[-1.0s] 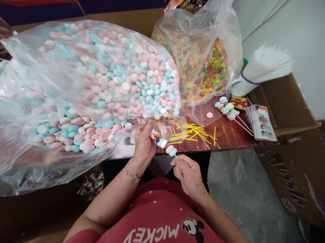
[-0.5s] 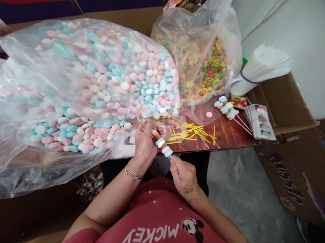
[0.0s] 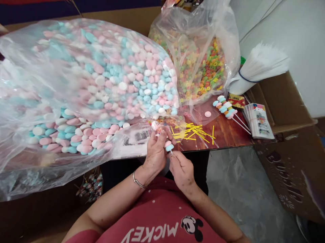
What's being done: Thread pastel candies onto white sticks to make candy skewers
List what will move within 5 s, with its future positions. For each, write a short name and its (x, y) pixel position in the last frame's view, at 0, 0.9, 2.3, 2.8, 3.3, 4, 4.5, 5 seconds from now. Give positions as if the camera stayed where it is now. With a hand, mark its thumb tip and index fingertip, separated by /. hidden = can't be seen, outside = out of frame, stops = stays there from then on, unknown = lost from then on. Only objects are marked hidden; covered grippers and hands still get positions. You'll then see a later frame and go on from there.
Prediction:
pastel candy skewer: (166, 141) (161, 144) (163, 144) (161, 144) (165, 143) (165, 142) (164, 141) (160, 145)
clear printed candy wrapper: (157, 128) (151, 129) (155, 129) (149, 130) (150, 132) (152, 132) (154, 128) (150, 130)
left hand: (168, 131)/(167, 133) (149, 109)/(148, 121) (150, 115)/(154, 121) (152, 115)/(152, 125) (148, 120)/(153, 122) (148, 120)/(156, 124) (161, 124)/(165, 128) (131, 111)/(145, 113)
right hand: (171, 156)/(165, 160) (168, 160)/(162, 163) (171, 160)/(165, 157) (171, 159)/(166, 155) (174, 154)/(169, 160) (177, 157)/(173, 152) (171, 156)/(166, 161) (171, 163)/(171, 170)

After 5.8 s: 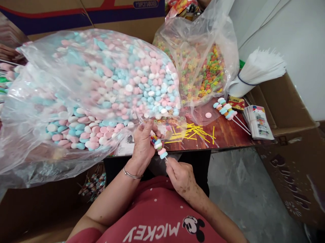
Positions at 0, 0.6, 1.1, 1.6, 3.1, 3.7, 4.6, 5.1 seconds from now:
pastel candy skewer: (159, 146) (159, 147) (157, 159) (159, 160) (157, 161) (151, 160) (150, 155) (154, 147)
clear printed candy wrapper: (151, 134) (155, 132) (158, 144) (160, 143) (158, 142) (151, 142) (138, 143) (141, 134)
left hand: (154, 119)/(152, 126) (152, 119)/(160, 126) (164, 135)/(164, 140) (164, 134)/(166, 139) (164, 143)/(159, 148) (157, 144)/(154, 144) (136, 127)/(140, 128) (150, 134)/(154, 133)
right hand: (170, 163)/(167, 168) (162, 165)/(160, 172) (171, 159)/(165, 157) (165, 153)/(163, 152) (167, 154)/(168, 160) (162, 161)/(158, 167) (161, 170)/(154, 163) (161, 160)/(157, 166)

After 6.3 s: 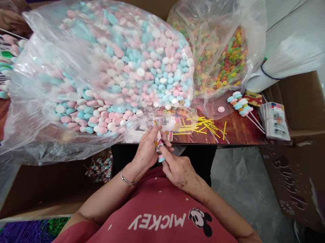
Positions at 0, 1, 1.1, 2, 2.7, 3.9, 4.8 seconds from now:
pastel candy skewer: (160, 148) (169, 154) (169, 155) (168, 159) (168, 157) (170, 157) (164, 152)
clear printed candy wrapper: (155, 132) (168, 137) (168, 138) (168, 140) (169, 141) (170, 137) (157, 137)
left hand: (160, 123)/(163, 128) (171, 136)/(177, 140) (170, 137)/(177, 141) (166, 143)/(171, 146) (171, 156)/(164, 148) (166, 159)/(170, 156) (172, 129)/(166, 136)
right hand: (166, 160)/(158, 146) (175, 166)/(168, 155) (180, 162)/(173, 155) (177, 150)/(173, 155) (174, 153)/(172, 157) (165, 179)/(170, 187) (169, 168)/(166, 174)

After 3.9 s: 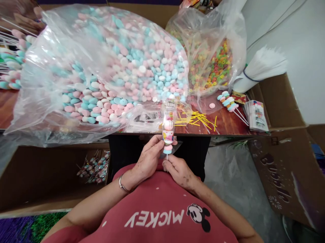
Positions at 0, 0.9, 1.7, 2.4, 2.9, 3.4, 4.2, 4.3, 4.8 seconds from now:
pastel candy skewer: (168, 141) (164, 134) (166, 131) (167, 127) (167, 129) (168, 126) (164, 129) (163, 130) (160, 133)
clear printed candy wrapper: (169, 122) (159, 118) (154, 117) (158, 112) (160, 114) (161, 113) (153, 115) (154, 116) (151, 118)
left hand: (166, 140)/(168, 139) (172, 109)/(166, 119) (156, 97)/(152, 103) (147, 96)/(159, 104) (166, 98)/(158, 102) (173, 110)/(166, 114) (163, 108)/(161, 117) (162, 108)/(159, 117) (153, 106)/(157, 113)
right hand: (164, 161)/(168, 169) (168, 151)/(165, 157) (177, 145)/(172, 148) (174, 142)/(171, 148) (172, 145)/(169, 149) (171, 139)/(168, 145) (172, 141)/(173, 135) (171, 142)/(172, 143) (171, 148)/(163, 134)

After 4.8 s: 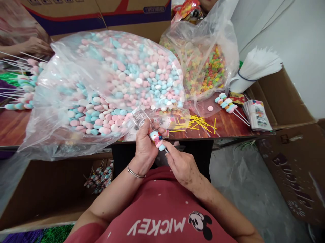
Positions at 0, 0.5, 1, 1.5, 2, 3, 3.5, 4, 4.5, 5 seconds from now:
pastel candy skewer: (157, 140) (161, 139) (164, 133) (165, 140) (169, 142) (166, 144) (167, 141) (164, 137) (164, 136) (161, 136)
clear printed candy wrapper: (148, 126) (150, 127) (157, 120) (168, 127) (174, 131) (174, 134) (176, 131) (172, 126) (169, 125) (168, 125)
left hand: (148, 115)/(153, 122) (157, 122)/(162, 126) (161, 131)/(168, 129) (170, 147)/(170, 141) (173, 150)/(169, 143) (164, 152)/(164, 159) (164, 152)/(165, 158) (164, 151)/(164, 149) (162, 145)/(162, 153) (160, 143)/(157, 153)
right hand: (169, 154)/(161, 141) (168, 150)/(165, 141) (172, 146)/(171, 141) (176, 152)/(170, 149) (174, 147)/(170, 148) (171, 146)/(169, 152) (170, 147)/(168, 153) (170, 139)/(162, 137) (165, 139)/(160, 140) (158, 148)/(154, 149)

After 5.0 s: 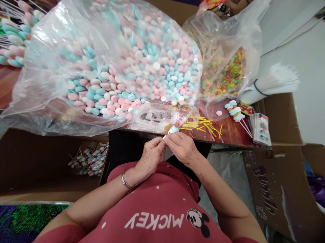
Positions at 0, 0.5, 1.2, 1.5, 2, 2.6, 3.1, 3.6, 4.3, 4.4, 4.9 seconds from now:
pastel candy skewer: (171, 132) (159, 121) (156, 129) (157, 130) (159, 128) (161, 133) (160, 150) (162, 150) stops
clear printed candy wrapper: (180, 122) (156, 107) (146, 118) (148, 115) (150, 116) (158, 118) (158, 133) (160, 133) stops
left hand: (170, 139)/(163, 149) (166, 133)/(165, 137) (148, 101)/(150, 105) (161, 103)/(158, 111) (158, 105)/(154, 113) (164, 106)/(165, 115) (166, 126)/(170, 133) (170, 125)/(170, 130) (174, 128)/(171, 132) stops
right hand: (167, 144)/(161, 144) (167, 147)/(165, 149) (174, 148)/(169, 144) (169, 148)/(162, 153) (172, 147)/(169, 143) (161, 154)/(160, 157) (167, 155)/(163, 156) (169, 150)/(165, 155) (168, 149)/(166, 153) stops

